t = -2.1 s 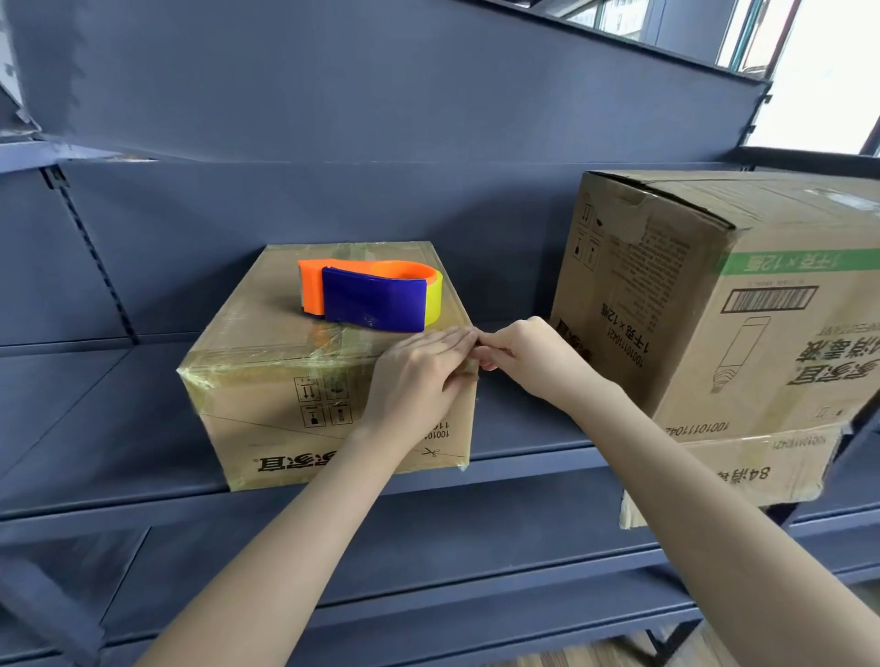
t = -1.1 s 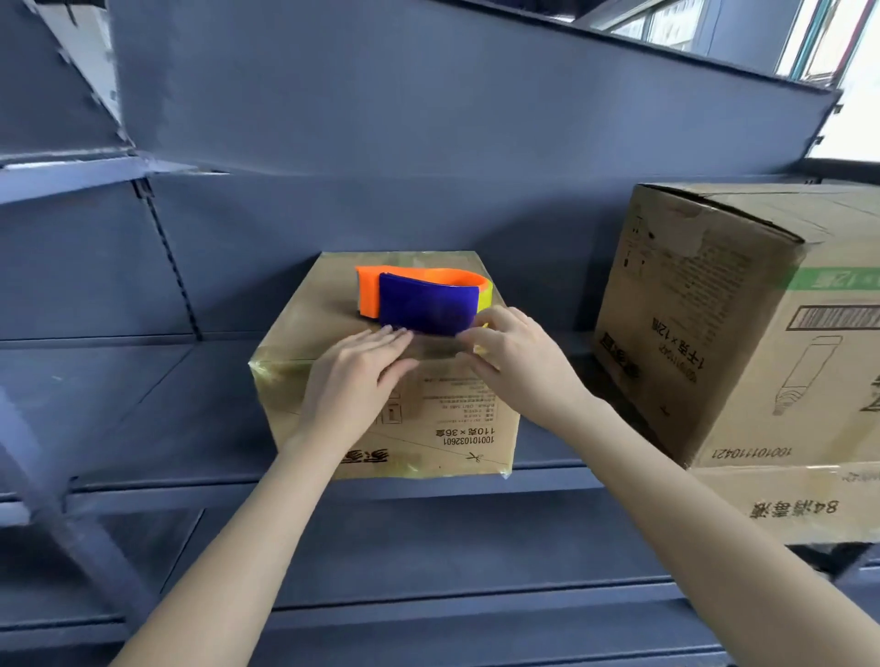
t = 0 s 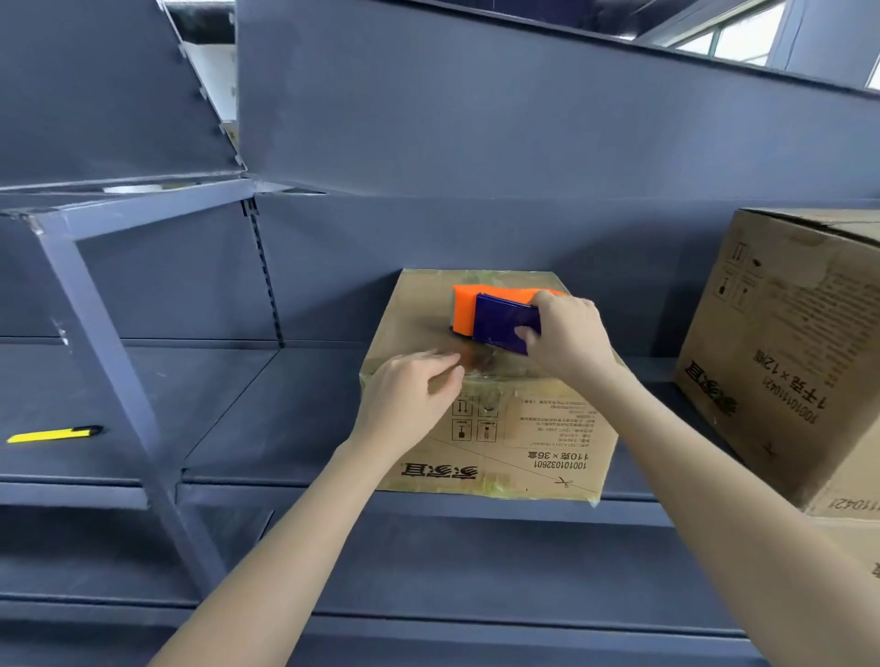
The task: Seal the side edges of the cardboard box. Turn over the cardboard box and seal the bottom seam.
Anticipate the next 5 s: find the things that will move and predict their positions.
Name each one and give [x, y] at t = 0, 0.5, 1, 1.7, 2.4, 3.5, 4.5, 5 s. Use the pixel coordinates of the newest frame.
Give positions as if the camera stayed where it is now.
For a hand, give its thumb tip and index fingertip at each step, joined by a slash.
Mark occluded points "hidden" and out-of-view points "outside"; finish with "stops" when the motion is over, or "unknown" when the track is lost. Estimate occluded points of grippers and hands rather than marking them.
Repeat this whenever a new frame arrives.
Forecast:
small taped cardboard box with pink stripe: [488, 385] [488, 385] [488, 385] [488, 385] [485, 385] [608, 365] [504, 365] [520, 386]
blue and orange tape dispenser: [509, 319] [375, 294] [227, 382] [257, 437] [256, 444] stops
left hand: [458, 365]/[458, 347] [378, 320]/[373, 325] [208, 406]/[219, 409] [257, 445]/[260, 436] [388, 402]/[366, 361] [576, 305]/[535, 239] [611, 325]/[589, 273] [543, 369]/[518, 349]
right hand: [522, 319]/[533, 314] [395, 305]/[409, 295] [235, 416]/[238, 432] [278, 449]/[262, 439] [373, 373]/[381, 340] [707, 320]/[744, 242] [588, 354]/[673, 257] [586, 396]/[584, 362]

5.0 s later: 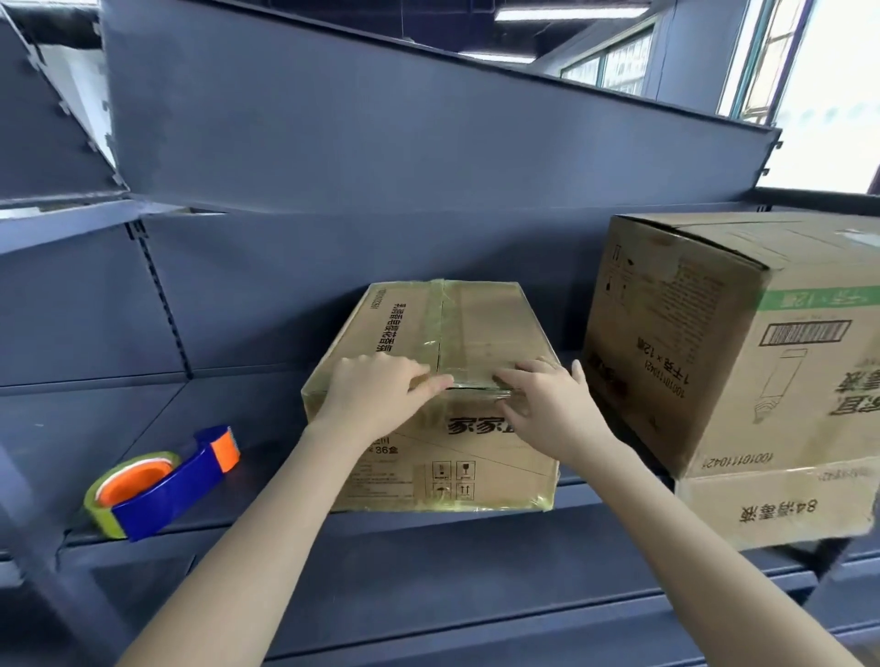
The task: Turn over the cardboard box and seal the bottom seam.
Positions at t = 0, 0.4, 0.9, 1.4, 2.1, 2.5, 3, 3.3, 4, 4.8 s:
small taped cardboard box with pink stripe: [440, 392] [442, 391] [419, 405] [409, 412] [419, 403] [437, 405] stops
blue and orange tape dispenser: [162, 485] [162, 485] [162, 485] [162, 485] [162, 485] [162, 485] [169, 473] [158, 430] [199, 285] [309, 285]
left hand: [449, 374]/[429, 357] [388, 372]/[377, 355] [291, 398]/[339, 357] [364, 410]/[374, 362] [415, 409]/[375, 381] [294, 381]/[305, 376] [202, 478]/[172, 487] [179, 431]/[162, 444] [89, 242]/[135, 269] [248, 271]/[248, 273]
right hand: [493, 395]/[490, 364] [431, 383]/[431, 373] [305, 435]/[367, 390] [491, 437]/[477, 390] [450, 402]/[430, 364] [409, 377]/[416, 377] [248, 380]/[256, 378] [238, 372]/[253, 374] [187, 276]/[228, 310] [282, 246]/[345, 280]

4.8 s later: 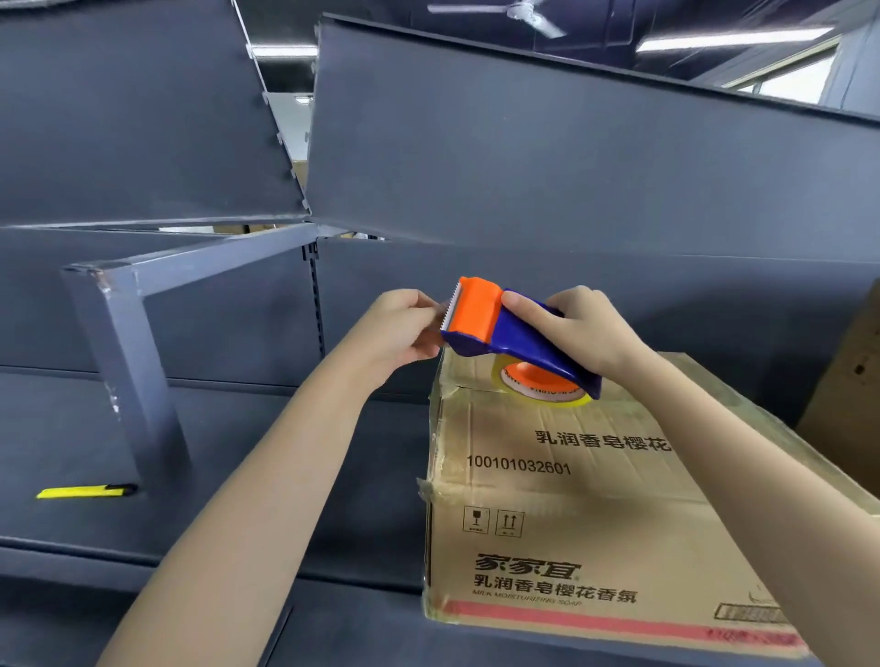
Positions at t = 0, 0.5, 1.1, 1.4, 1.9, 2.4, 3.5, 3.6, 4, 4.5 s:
blue and orange tape dispenser: [525, 344] [549, 345] [567, 353] [565, 356] [568, 357] [565, 357] [563, 367] [562, 367] [586, 367] [692, 367]
left hand: [439, 314]/[443, 317] [396, 338]/[385, 342] [393, 370]/[391, 370] [403, 396]/[400, 401] [426, 419]/[435, 433] [452, 368]/[437, 384] [459, 367]/[432, 386] [459, 368]/[429, 387] [458, 367]/[427, 382] [471, 366]/[442, 336]
right hand: [504, 297]/[552, 338] [503, 312]/[568, 330] [517, 315]/[574, 334] [514, 318]/[570, 340] [518, 316]/[571, 338] [519, 317]/[563, 343] [568, 335]/[520, 315] [566, 337]/[517, 316] [591, 343]/[535, 324] [694, 348]/[630, 328]

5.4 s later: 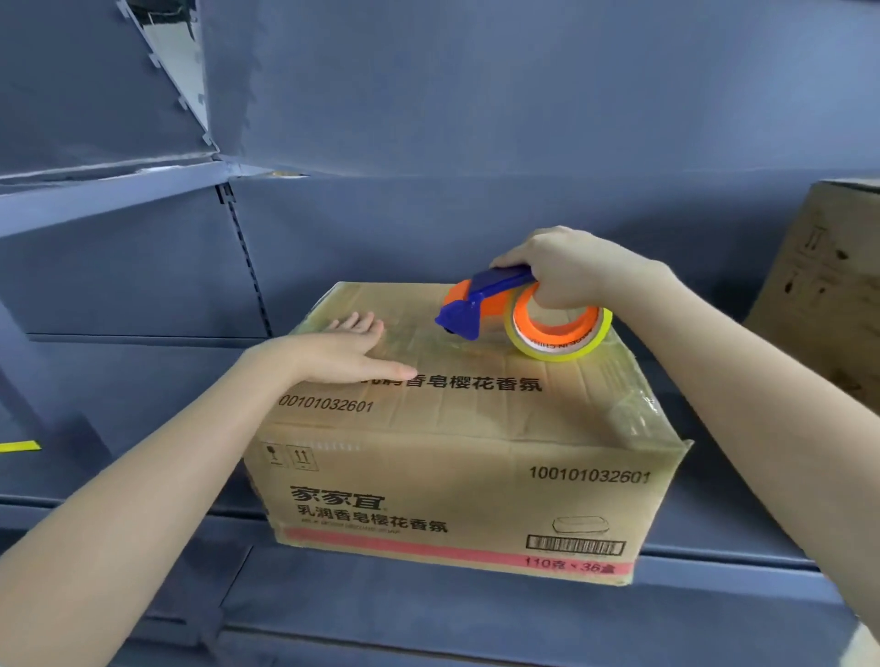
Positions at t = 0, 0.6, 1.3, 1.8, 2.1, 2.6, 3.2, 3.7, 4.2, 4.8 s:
small taped cardboard box with pink stripe: [465, 426] [450, 410] [450, 416] [477, 421] [433, 421] [422, 421] [431, 416] [422, 418] stops
blue and orange tape dispenser: [527, 305] [509, 300] [634, 282] [673, 295] [632, 299] [710, 306] [717, 333] [724, 341] [757, 371] [704, 404]
left hand: [415, 372]/[381, 320] [509, 377]/[471, 323] [501, 373]/[456, 317] [596, 376]/[521, 317] [541, 378]/[491, 319] [539, 380]/[482, 320] [619, 387]/[573, 320] [598, 391]/[568, 323] [600, 395]/[597, 326] [598, 389]/[596, 324]
right hand: [539, 281]/[485, 271] [539, 279]/[486, 266] [644, 258]/[571, 254] [643, 277]/[581, 259] [605, 278]/[547, 268] [690, 281]/[617, 263] [693, 319]/[635, 277] [694, 331]/[644, 282] [729, 358]/[673, 310] [685, 399]/[644, 344]

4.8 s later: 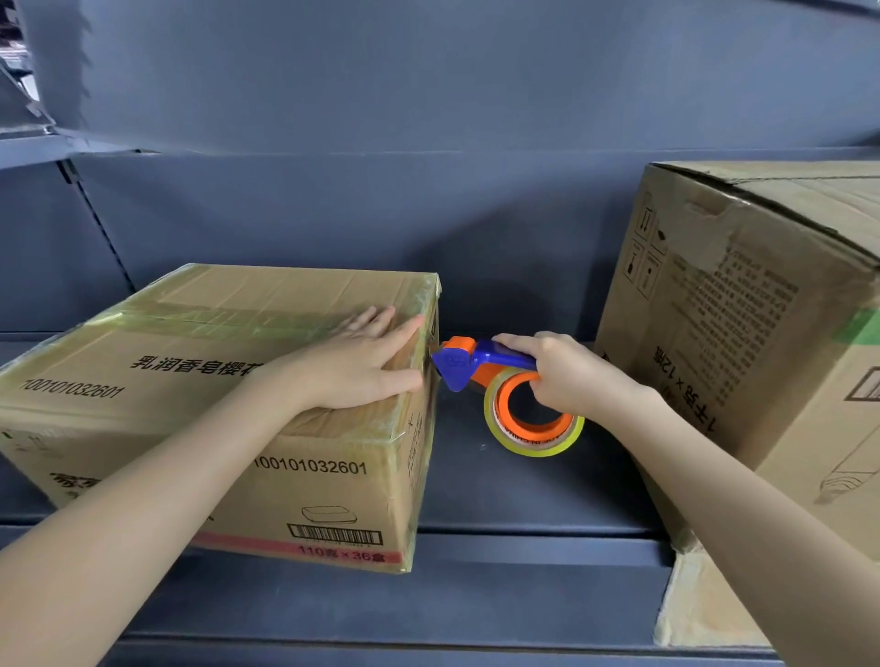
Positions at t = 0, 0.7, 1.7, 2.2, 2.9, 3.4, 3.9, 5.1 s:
small taped cardboard box with pink stripe: [241, 413] [241, 413] [241, 413] [241, 413] [241, 413] [241, 413] [241, 413] [248, 394]
blue and orange tape dispenser: [506, 385] [513, 378] [513, 414] [513, 404] [514, 429] [443, 443] stops
left hand: [420, 374]/[428, 308] [421, 371]/[430, 306] [427, 366]/[455, 321] [459, 381]/[428, 361] [433, 346]/[430, 306] [364, 359]/[373, 317] [260, 349]/[266, 313] [131, 340]/[170, 328]
right hand: [524, 380]/[488, 327] [533, 362]/[488, 317] [527, 393]/[486, 361] [499, 416]/[500, 345] [497, 443]/[499, 419] [359, 334]/[369, 317] [273, 354]/[314, 314] [210, 342]/[219, 323]

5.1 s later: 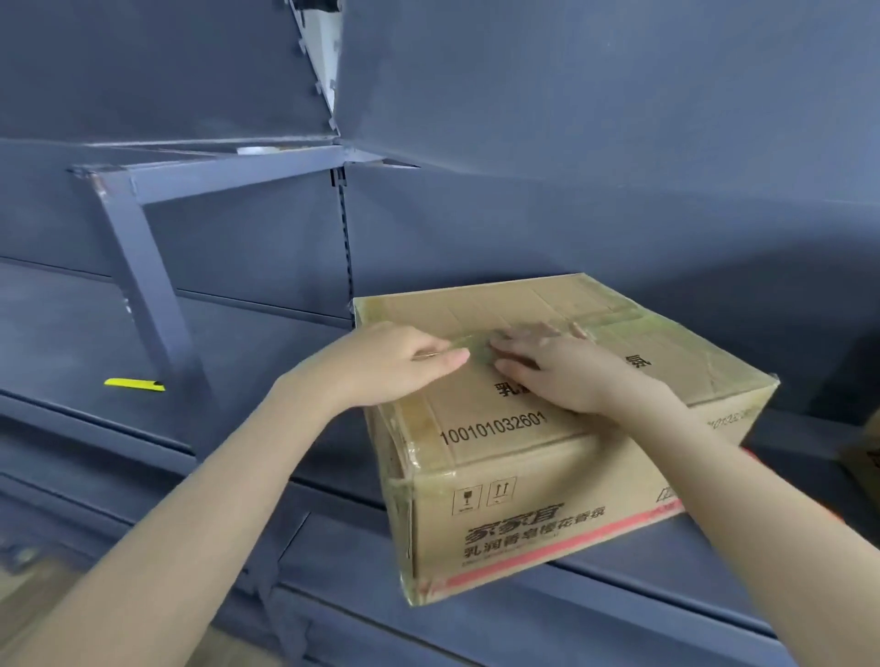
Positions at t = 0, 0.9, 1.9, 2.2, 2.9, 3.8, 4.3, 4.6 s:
small taped cardboard box with pink stripe: [536, 419] [508, 430] [502, 417] stops
blue and orange tape dispenser: [832, 541] [832, 541] [832, 541] [832, 541] [864, 532] [821, 512] [346, 575] [264, 539]
left hand: [467, 352]/[455, 338] [516, 434]/[486, 404] [637, 430]/[589, 370] [708, 427]/[652, 381] [782, 501]/[758, 477] [568, 350]/[591, 362] [384, 375]/[390, 377] [297, 390]/[287, 412]
right hand: [495, 359]/[485, 339] [551, 458]/[510, 382] [595, 392]/[569, 372] [715, 428]/[720, 407] [759, 515]/[763, 509] [774, 463]/[732, 466] [408, 480]/[430, 508] [341, 472]/[388, 498]

